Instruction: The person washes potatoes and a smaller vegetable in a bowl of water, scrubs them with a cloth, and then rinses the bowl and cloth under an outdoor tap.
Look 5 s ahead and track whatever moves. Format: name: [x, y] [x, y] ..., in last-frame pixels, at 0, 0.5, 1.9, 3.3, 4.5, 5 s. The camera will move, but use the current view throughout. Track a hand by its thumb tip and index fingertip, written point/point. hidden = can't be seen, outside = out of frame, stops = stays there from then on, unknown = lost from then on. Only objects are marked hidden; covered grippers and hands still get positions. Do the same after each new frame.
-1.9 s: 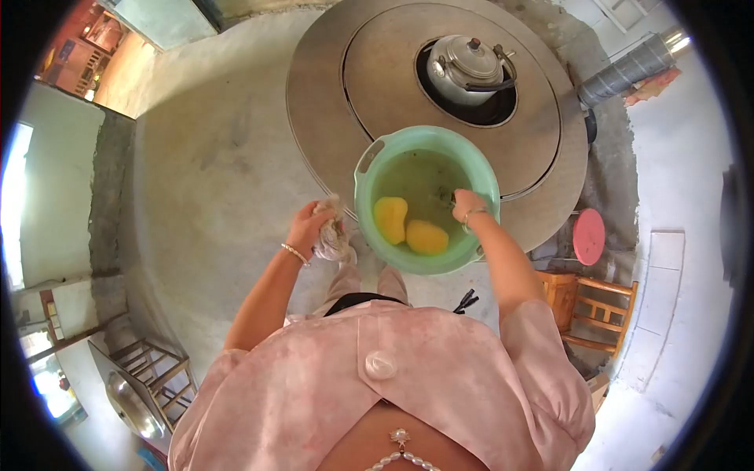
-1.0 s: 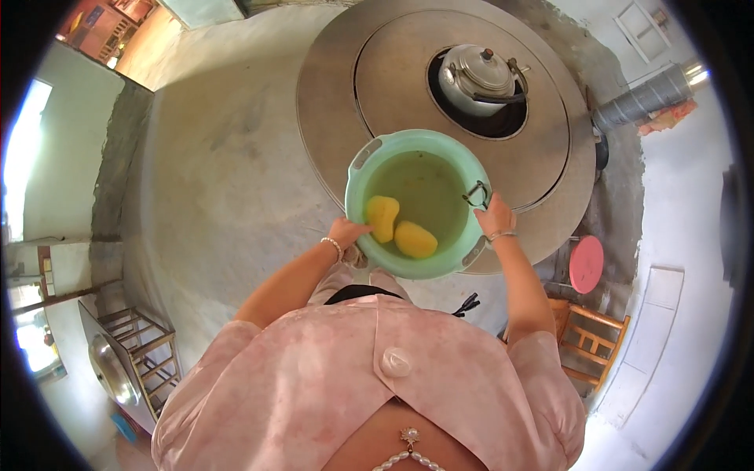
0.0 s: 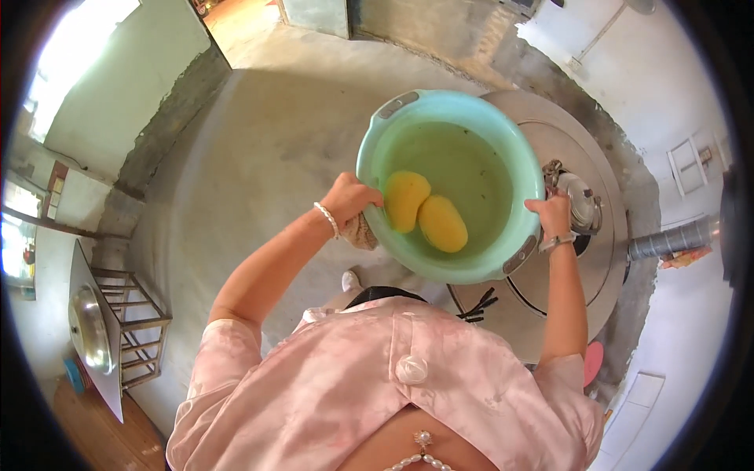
mint green plastic basin: [450, 186] [308, 96] outside outside outside [181, 15]
crumpled beige cloth: [359, 231] [232, 161] [208, 18] outside outside [204, 10]
metal vegetable peeler: [553, 179] [411, 42] outside outside outside [166, 17]
oval peeled potato: [443, 224] [307, 124] outside outside outside [187, 7]
kidney-shaped peeled potato: [405, 200] [268, 123] [226, 1] outside outside [187, 7]
left hand: [377, 202]/[376, 202] [241, 126]/[246, 127] [214, 6]/[217, 8] outside outside/[199, 1] [194, 11]/[194, 12]
right hand: [528, 203]/[532, 191] [388, 63]/[392, 59] outside outside outside [171, 24]/[169, 26]

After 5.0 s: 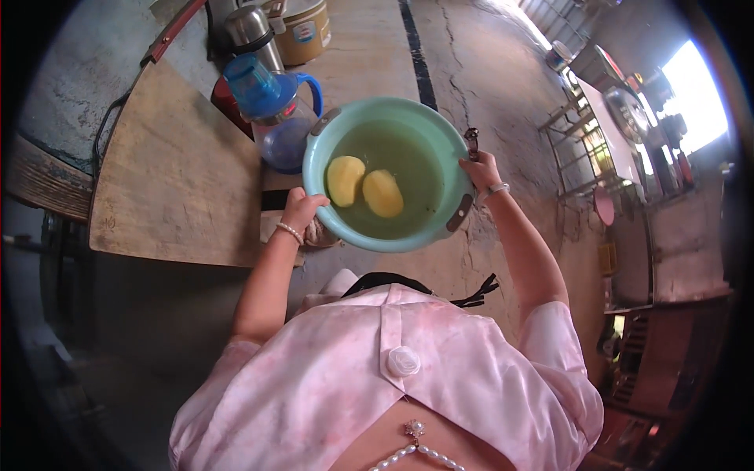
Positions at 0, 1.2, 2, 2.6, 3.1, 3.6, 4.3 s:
crumpled beige cloth: [318, 234] [279, 187] [337, 97] stops
metal vegetable peeler: [472, 144] [392, 88] stops
oval peeled potato: [382, 193] [399, 170] [388, 166] [398, 176] [411, 165] [422, 155] [400, 154]
kidney-shaped peeled potato: [345, 180] [358, 162] [341, 163] [333, 163] [351, 166] [346, 183] [346, 183]
left hand: [325, 200]/[327, 201] [286, 186]/[262, 160] [377, 128]/[369, 113] [360, 153]/[357, 149] [360, 158]/[354, 153] [408, 178]/[395, 154] [384, 174]/[364, 151]
right hand: [459, 162]/[461, 157] [397, 78]/[392, 71] [384, 193]/[368, 175] [383, 179]/[375, 164] [379, 192]/[366, 175] [395, 161]/[377, 162] [384, 158]/[359, 149]

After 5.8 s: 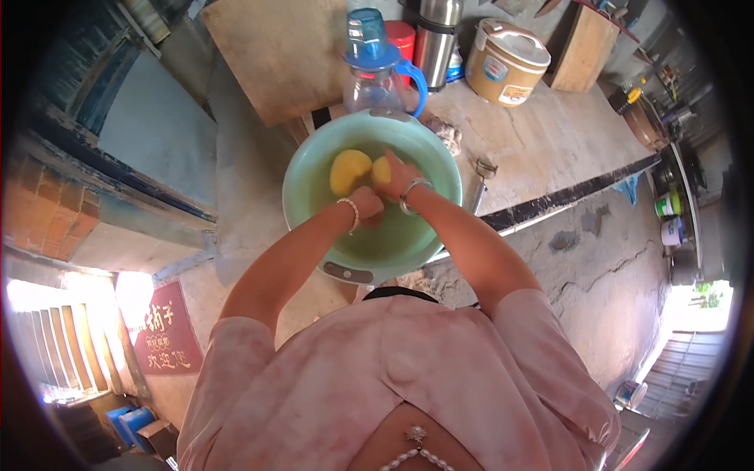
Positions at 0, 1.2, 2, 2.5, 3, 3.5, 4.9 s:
oval peeled potato: [383, 172] hidden [439, 191] hidden hidden hidden hidden
left hand: [383, 206]/[378, 206] [374, 171]/[377, 164] [538, 245]/[541, 241] [499, 242]/[496, 242] [596, 224]/[594, 224] [577, 225]/[577, 226] [624, 221]/[622, 223]
right hand: [377, 186]/[391, 150] [494, 408]/[491, 407] [534, 403]/[533, 402] [570, 388]/[568, 387] [582, 375]/[581, 372] [607, 363]/[609, 360] [671, 280]/[670, 279]

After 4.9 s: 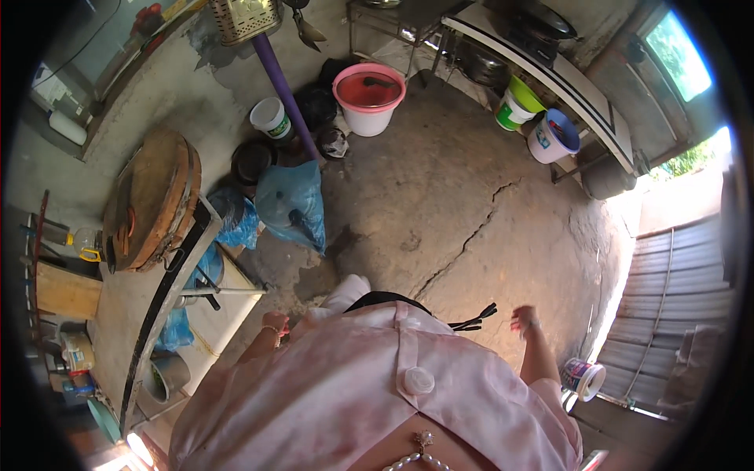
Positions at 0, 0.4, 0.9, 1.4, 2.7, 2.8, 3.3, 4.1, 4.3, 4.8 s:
glass lid with black handle: [369, 87] [369, 87] [369, 87] [369, 87] [422, 80] [426, 81] [423, 86] [413, 83] [413, 83] [374, 72]
red plastic colander: [369, 91] [369, 91] [369, 91] [369, 91] [363, 94] [364, 94] [365, 87] [368, 75] [364, 73] [355, 108]
left hand: [286, 317]/[287, 319] [302, 289]/[306, 293] [322, 188]/[323, 191] [363, 239]/[362, 243] [368, 116]/[365, 125] [368, 115]/[365, 126] [360, 114]/[358, 120] [356, 95]/[349, 87] [360, 91]/[354, 83] [343, 148]/[344, 152]
right hand: [519, 311]/[514, 311] [497, 209]/[494, 215] [490, 137]/[487, 138] [452, 95]/[453, 96] [453, 95]/[451, 93] [459, 97]/[457, 94] [455, 104]/[454, 101] [445, 99]/[445, 96] [445, 98]/[445, 96] [397, 91]/[397, 86]

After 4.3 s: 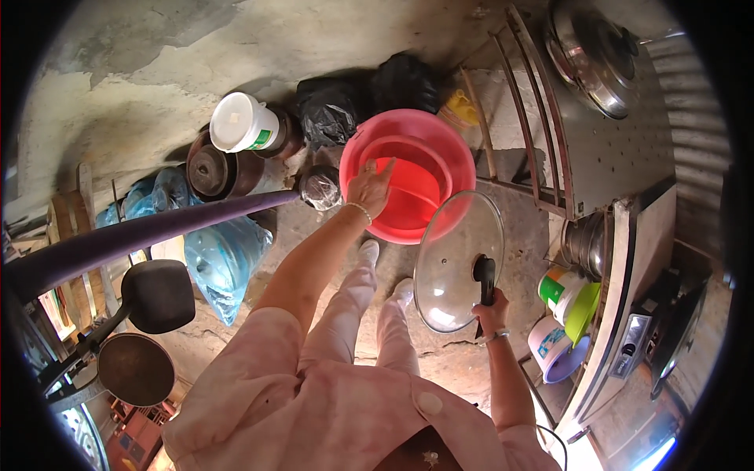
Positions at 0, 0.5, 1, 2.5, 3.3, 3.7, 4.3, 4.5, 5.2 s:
glass lid with black handle: [459, 261] [424, 190] [409, 177] hidden hidden hidden hidden hidden hidden
red plastic colander: [399, 188] [324, 255] [303, 279] [190, 450] [214, 457] [183, 439] [97, 379] [87, 361] [66, 303]
left hand: [386, 185]/[390, 160] [286, 274]/[287, 273] [275, 311]/[274, 301] [208, 457]/[208, 452] [236, 458]/[236, 457] [201, 443]/[201, 442] [109, 391]/[111, 386] [98, 383]/[99, 376] [82, 349]/[84, 346]
right hand: [476, 306]/[483, 297] [438, 233]/[450, 216] [420, 210]/[433, 190] [182, 425]/[179, 418] [126, 335]/[129, 330] [111, 336]/[115, 336] [87, 365]/[80, 356] [82, 341]/[79, 335] [68, 295]/[68, 288]

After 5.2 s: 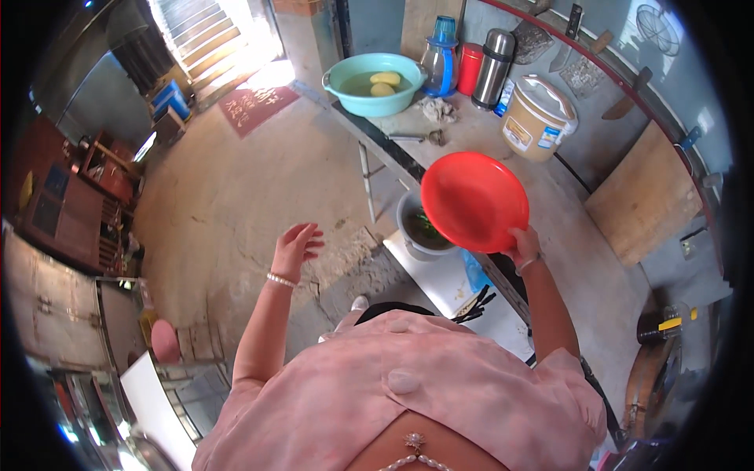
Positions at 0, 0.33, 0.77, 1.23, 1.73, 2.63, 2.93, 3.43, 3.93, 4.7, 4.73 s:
oval peeled potato: [382, 91] [382, 91] [383, 93] [401, 106] [386, 97] [378, 75] [378, 64] [456, 134] [441, 140] stops
kidney-shaped peeled potato: [385, 79] [385, 79] [385, 79] [385, 79] [385, 79] [385, 79] [385, 79] [395, 86] [391, 92] [439, 88] [444, 96]
red plastic colander: [475, 203] [475, 186] [475, 186] [475, 186] [477, 184] [451, 122] [451, 122] [451, 122] [451, 122] [472, 156] [473, 158]
left hand: [311, 225]/[316, 225] [350, 102]/[348, 97] [370, 101]/[389, 89] [398, 114]/[411, 109] [402, 105]/[408, 104] [376, 91]/[400, 82] [381, 82]/[402, 74] [392, 100]/[404, 82] [386, 101]/[398, 86] [433, 89]/[446, 92] [441, 98]/[455, 102]
right hand: [510, 226]/[508, 218] [534, 243]/[538, 245] [562, 253]/[560, 251] [511, 178]/[513, 178] [455, 185]/[477, 179] [383, 87]/[404, 83] [385, 78]/[400, 75] [478, 149]/[490, 163] [486, 182]/[496, 179] [497, 221]/[503, 226] [498, 224]/[504, 229]

